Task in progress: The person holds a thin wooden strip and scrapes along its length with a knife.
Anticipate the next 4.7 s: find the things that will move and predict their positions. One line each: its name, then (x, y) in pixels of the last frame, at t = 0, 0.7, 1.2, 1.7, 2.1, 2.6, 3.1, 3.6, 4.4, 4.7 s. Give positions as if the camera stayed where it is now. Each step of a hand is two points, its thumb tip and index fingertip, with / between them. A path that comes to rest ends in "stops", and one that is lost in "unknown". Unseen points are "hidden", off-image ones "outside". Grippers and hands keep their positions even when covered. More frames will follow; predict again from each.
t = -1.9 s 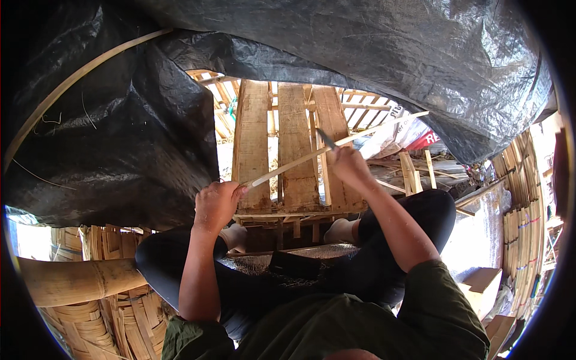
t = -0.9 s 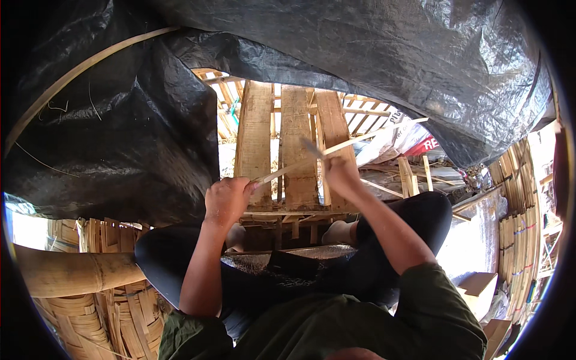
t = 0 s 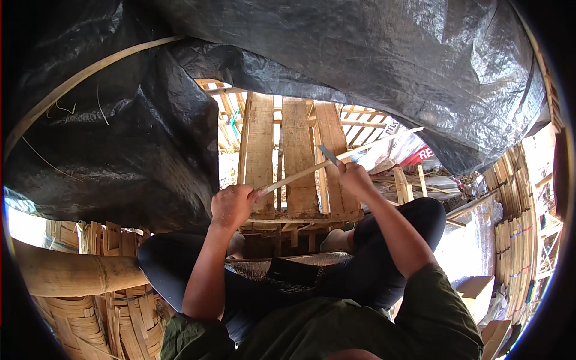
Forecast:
thin pale bamboo strip: (326, 163) (315, 172) (333, 144) (335, 131) (335, 133) (336, 140) (340, 147) (341, 154) (334, 153) (332, 154)
knife with pink handle: (333, 158) (332, 163) (333, 143) (353, 126) (345, 130) (341, 140) (334, 146) (329, 155) (326, 149) (334, 144)
left hand: (263, 191)/(251, 199) (259, 199)/(246, 206) (284, 166)/(271, 173) (290, 152)/(280, 156) (291, 152)/(281, 156) (292, 158)/(285, 157) (296, 169)/(286, 168) (297, 177)/(287, 178) (287, 172)/(279, 176) (280, 176)/(268, 183)
right hand: (340, 160)/(346, 170) (340, 166)/(346, 178) (342, 147)/(347, 154) (351, 137)/(355, 141) (348, 132)/(352, 143) (349, 144)/(352, 148) (343, 149)/(346, 158) (337, 153)/(342, 165) (333, 158)/(336, 154) (341, 152)/(343, 151)

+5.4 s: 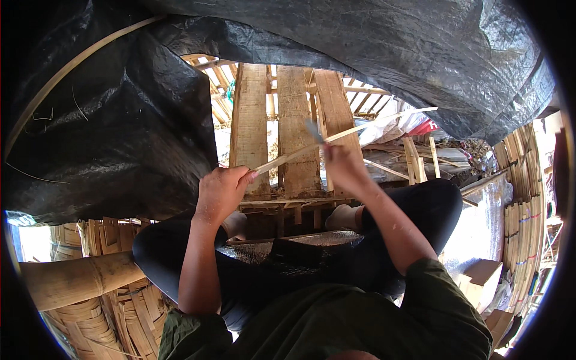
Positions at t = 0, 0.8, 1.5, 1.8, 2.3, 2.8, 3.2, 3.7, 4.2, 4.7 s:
thin pale bamboo strip: (328, 140) (321, 140) (306, 147) (293, 151) (296, 147) (302, 147) (307, 141) (313, 142) (299, 143) (306, 142)
knife with pink handle: (318, 136) (337, 114) (314, 126) (309, 127) (340, 123) (344, 125) (351, 120) (352, 121) (365, 114) (374, 113)
left hand: (254, 172)/(241, 180) (238, 174)/(234, 180) (248, 175)/(247, 155) (259, 174)/(249, 174) (262, 168)/(249, 175) (264, 169)/(252, 175) (262, 163)/(250, 166) (270, 167)/(255, 171) (256, 170)/(243, 173) (262, 170)/(250, 173)
right hand: (326, 146)/(332, 159) (343, 125)/(347, 131) (323, 136)/(330, 138) (319, 134)/(325, 137) (345, 129)/(347, 145) (348, 131)/(349, 148) (353, 126)/(356, 142) (357, 127)/(357, 144) (363, 125)/(361, 138) (362, 129)/(358, 143)

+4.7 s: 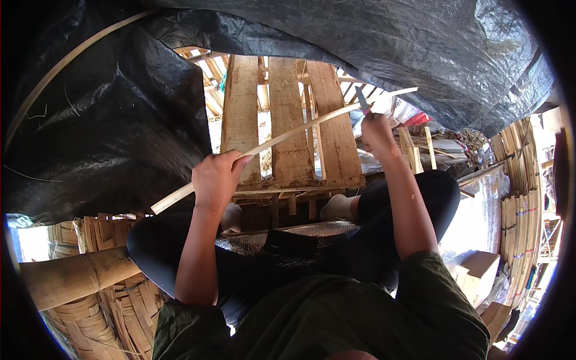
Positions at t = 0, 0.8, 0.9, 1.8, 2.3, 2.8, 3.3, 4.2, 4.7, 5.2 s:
thin pale bamboo strip: (292, 131) (287, 134) (287, 133) (286, 133) (283, 132) (286, 134) (292, 136) (315, 136) (321, 139) (303, 151)
knife with pink handle: (364, 103) (331, 120) (332, 121) (348, 106) (351, 105) (344, 114) (348, 105) (369, 109) (361, 113) (339, 125)
left hand: (248, 160)/(236, 164) (245, 160)/(235, 163) (243, 163)/(233, 165) (246, 158)/(235, 161) (241, 159)/(230, 162) (242, 161)/(233, 162) (249, 162)/(239, 166) (269, 160)/(258, 163) (274, 166)/(263, 168) (262, 176)/(250, 181)
right hand: (351, 118)/(348, 133) (342, 127)/(345, 138) (338, 128)/(341, 140) (341, 123)/(337, 134) (345, 114)/(343, 128) (339, 123)/(339, 137) (353, 114)/(353, 129) (371, 111)/(375, 133) (368, 113)/(374, 131) (347, 129)/(353, 143)

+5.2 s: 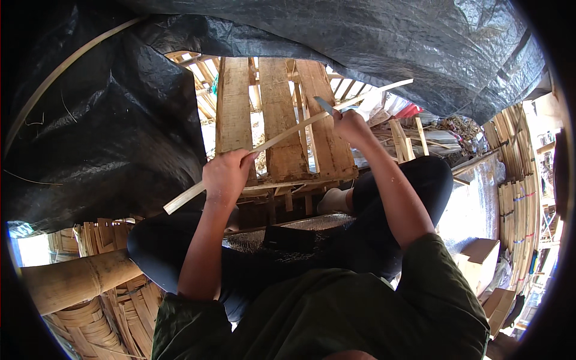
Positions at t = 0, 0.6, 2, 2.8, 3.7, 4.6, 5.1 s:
thin pale bamboo strip: (294, 129) (291, 147) (304, 149) (309, 147) (283, 140) (284, 145) (301, 145)
knife with pink handle: (328, 108) (347, 113) (348, 121) (359, 126) (328, 117) (342, 115) (349, 108)
left hand: (257, 153)/(246, 159) (256, 171)/(245, 175) (282, 164)/(271, 170) (275, 165)/(264, 169) (264, 154)/(254, 161) (267, 160)/(258, 165) (273, 162)/(265, 164)
right hand: (336, 111)/(343, 125) (343, 119)/(349, 138) (357, 120)/(363, 132) (350, 123)/(356, 135) (332, 120)/(339, 132) (340, 122)/(344, 133) (345, 115)/(351, 128)

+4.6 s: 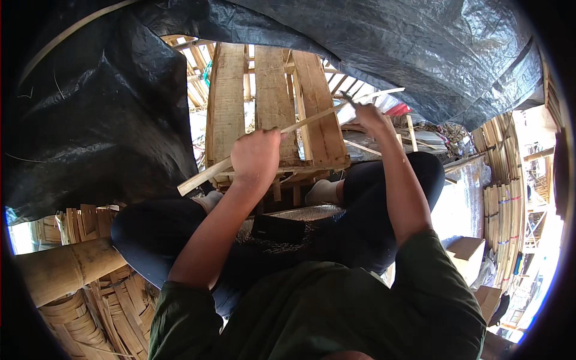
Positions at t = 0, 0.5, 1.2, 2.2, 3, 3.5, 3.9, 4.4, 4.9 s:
thin pale bamboo strip: (302, 123) (316, 127) (322, 110) (329, 81) (331, 93) (331, 113) (331, 104) (326, 110) (309, 107)
knife with pink handle: (353, 103) (362, 96) (357, 79) (344, 79) (352, 90) (350, 94) (364, 79) (321, 73) (289, 104)
left hand: (284, 139)/(272, 144) (292, 140)/(283, 142) (208, 173)/(198, 183) (265, 104)/(254, 108) (266, 120)/(252, 128) (261, 140)/(246, 147) (257, 133)/(242, 139) (259, 138)/(243, 145) (236, 141)/(225, 147)
right hand: (351, 109)/(353, 121) (357, 102)/(362, 116) (354, 87)/(357, 99) (358, 85)/(361, 100) (354, 96)/(359, 111) (361, 94)/(362, 95) (372, 84)/(373, 85) (325, 77)/(326, 80) (301, 100)/(299, 96)

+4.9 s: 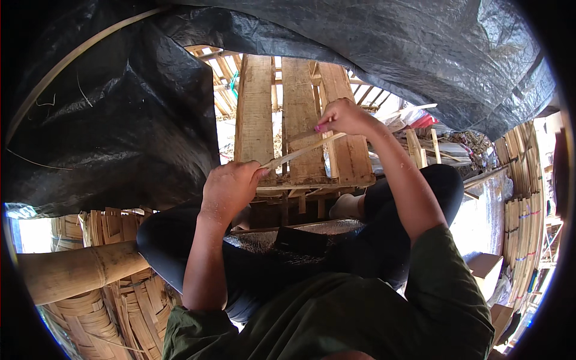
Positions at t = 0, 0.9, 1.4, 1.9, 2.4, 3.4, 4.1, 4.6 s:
thin pale bamboo strip: (328, 139) (286, 127) (288, 138) (295, 142) (297, 145) (305, 139) (321, 113) (340, 111)
knife with pink handle: (311, 131) (270, 122) (278, 92) (287, 113) (319, 96) (347, 91) (363, 94) (351, 105)
left hand: (263, 170)/(252, 174) (228, 159)/(218, 166) (225, 170)/(216, 177) (230, 174)/(222, 179) (230, 179)/(221, 184) (235, 173)/(224, 178) (253, 143)/(241, 150) (275, 138)/(263, 146)
right hand: (322, 128)/(321, 123) (281, 112)/(286, 108) (291, 92)/(298, 92) (302, 113)/(306, 112) (329, 95)/(331, 93) (353, 96)/(361, 99) (371, 102)/(372, 106) (363, 109)/(368, 121)

